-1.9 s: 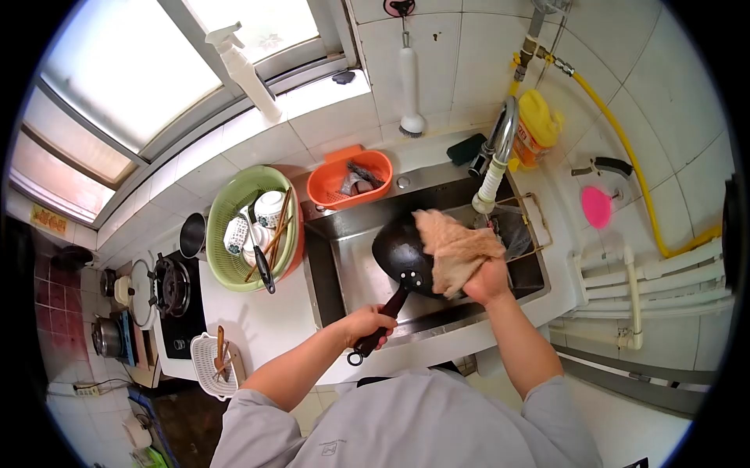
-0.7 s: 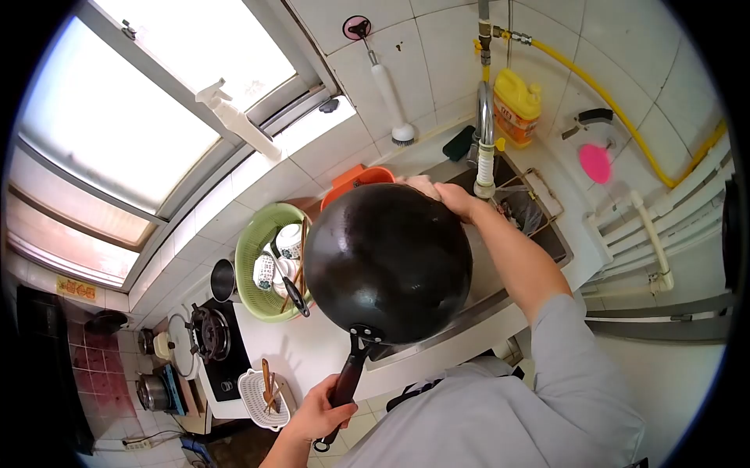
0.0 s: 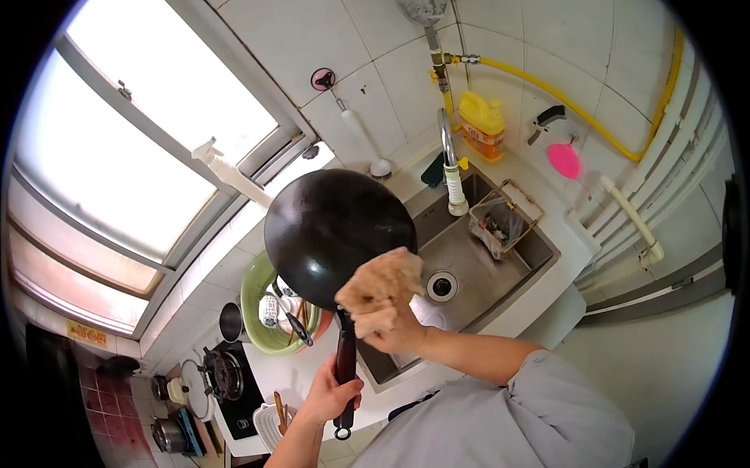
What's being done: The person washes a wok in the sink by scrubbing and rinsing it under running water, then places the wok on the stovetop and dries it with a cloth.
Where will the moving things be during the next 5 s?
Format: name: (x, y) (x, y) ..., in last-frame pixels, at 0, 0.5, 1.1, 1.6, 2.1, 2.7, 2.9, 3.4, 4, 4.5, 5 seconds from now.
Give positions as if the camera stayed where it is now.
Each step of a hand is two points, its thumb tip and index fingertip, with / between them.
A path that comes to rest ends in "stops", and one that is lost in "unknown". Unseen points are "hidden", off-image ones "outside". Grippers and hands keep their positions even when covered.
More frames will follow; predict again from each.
black wok: (339, 238) (355, 250) (402, 239) (377, 230) (392, 240) (421, 205) (388, 201) (314, 229) (185, 368) (181, 400) (192, 389)
beige cloth: (380, 289) (417, 186) hidden hidden hidden (324, 304) (373, 310) (461, 315) (422, 320) (350, 396) (325, 408)
left hand: (366, 384)/(354, 367) (365, 416)/(358, 397) (308, 367)/(300, 356) (365, 373)/(357, 366) (355, 381)/(346, 375) (386, 372)/(377, 363) (362, 347)/(356, 336) (328, 355)/(323, 344) (249, 441)/(249, 438) (216, 440)/(215, 441) (218, 431)/(217, 431)
right hand: (360, 329)/(354, 324) (417, 174)/(404, 176) (488, 187)/(444, 179) (430, 250)/(394, 250) (479, 212)/(450, 192) (427, 233)/(408, 229) (419, 254)/(399, 253) (448, 302)/(444, 295) (417, 305)/(410, 302) (346, 382)/(341, 373) (321, 397)/(317, 388)

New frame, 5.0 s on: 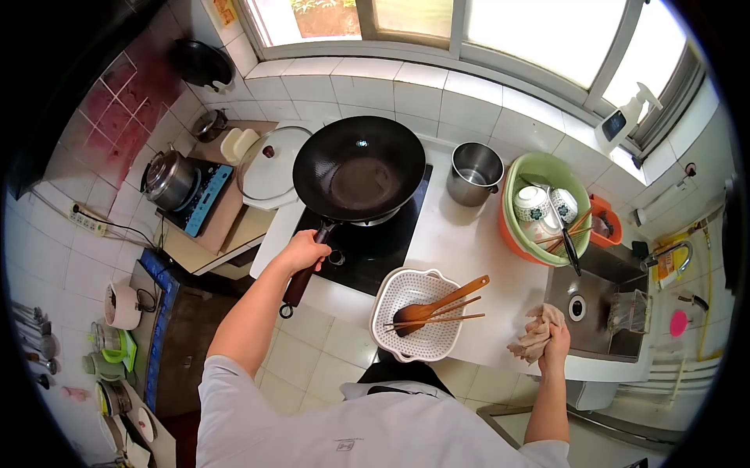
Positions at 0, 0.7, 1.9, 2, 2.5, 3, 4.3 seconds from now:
black wok: (359, 170) (344, 162) (343, 156) (342, 157) (345, 154) (347, 157) (352, 157)
beige cloth: (534, 335) (470, 302) (378, 155) (380, 159) (330, 203) (359, 143) (343, 153)
left hand: (328, 251)/(323, 248) (312, 239)/(305, 238) (296, 232)/(297, 240) (295, 232)/(295, 240) stops
right hand: (550, 324)/(548, 312) (487, 311)/(489, 279) (378, 156)/(388, 151) (384, 141)/(395, 139) (329, 200)/(329, 205) (344, 168)/(354, 145) (336, 176)/(327, 156)

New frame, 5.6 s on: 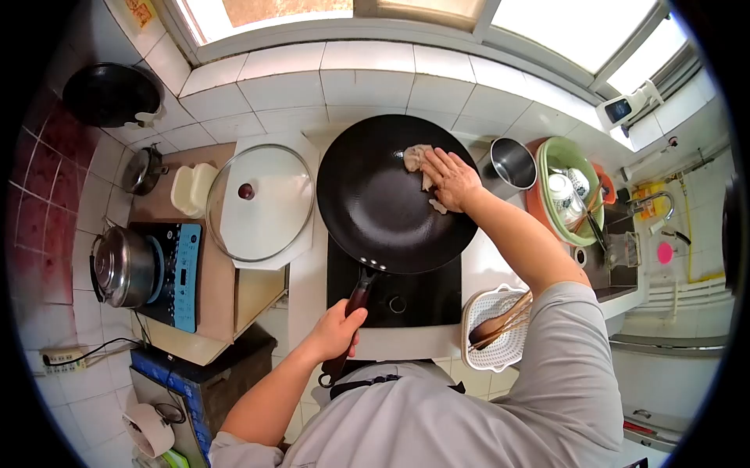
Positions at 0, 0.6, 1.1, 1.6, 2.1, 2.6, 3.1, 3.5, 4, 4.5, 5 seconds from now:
beige cloth: (422, 167) (346, 238) (375, 259) (364, 269) (348, 285) (381, 328) (417, 181) (398, 261) (388, 164) (405, 265) (520, 341)
left hand: (364, 309)/(359, 319) (364, 308)/(357, 317) (362, 308)/(356, 317) (361, 307)/(357, 316) (361, 323)/(361, 318) (362, 335)/(360, 317) (358, 334)/(357, 325) (358, 333)/(355, 320) (358, 333)/(357, 322) (362, 332)/(360, 329) (348, 327)/(357, 327)
right hand: (434, 194)/(426, 164) (366, 261)/(349, 246) (396, 272)/(381, 265) (393, 297)/(371, 284) (365, 297)/(350, 274) (383, 310)/(361, 307) (429, 200)/(426, 172) (418, 264)/(404, 261) (403, 195)/(385, 165) (437, 268)/(417, 265) (531, 324)/(523, 334)

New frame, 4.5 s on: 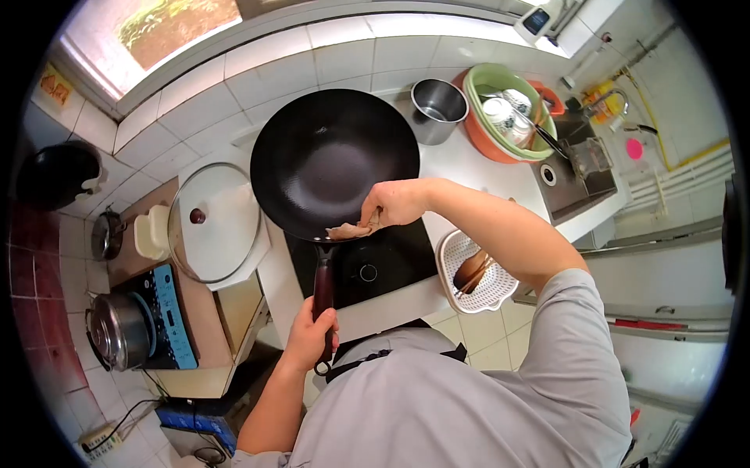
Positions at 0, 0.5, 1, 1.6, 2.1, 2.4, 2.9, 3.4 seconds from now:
beige cloth: (353, 229) (501, 270) (547, 257) (542, 257) (564, 226) (564, 226) (564, 226) hidden
white plastic colander basket: (478, 273) (478, 273) (478, 273) (478, 263) (497, 242) (498, 234) (496, 226) (535, 229)
wooden spatula and chopsticks: (473, 271) (473, 271) (473, 271) (473, 271) (504, 235) (507, 227) (524, 98) (536, 100)
left hand: (332, 309)/(331, 307) (317, 308)/(328, 306) (366, 355)/(368, 359) (454, 287)/(447, 277) (468, 260)/(463, 250) (475, 253)/(468, 248) (477, 257)/(471, 248) (517, 248)/(508, 243)
right hand: (384, 222)/(365, 226) (504, 249)/(501, 262) (547, 239)/(541, 243) (545, 245)/(539, 245) (542, 233)/(537, 215) (525, 222)/(521, 220) (534, 111)/(533, 102) (563, 249)/(551, 236)

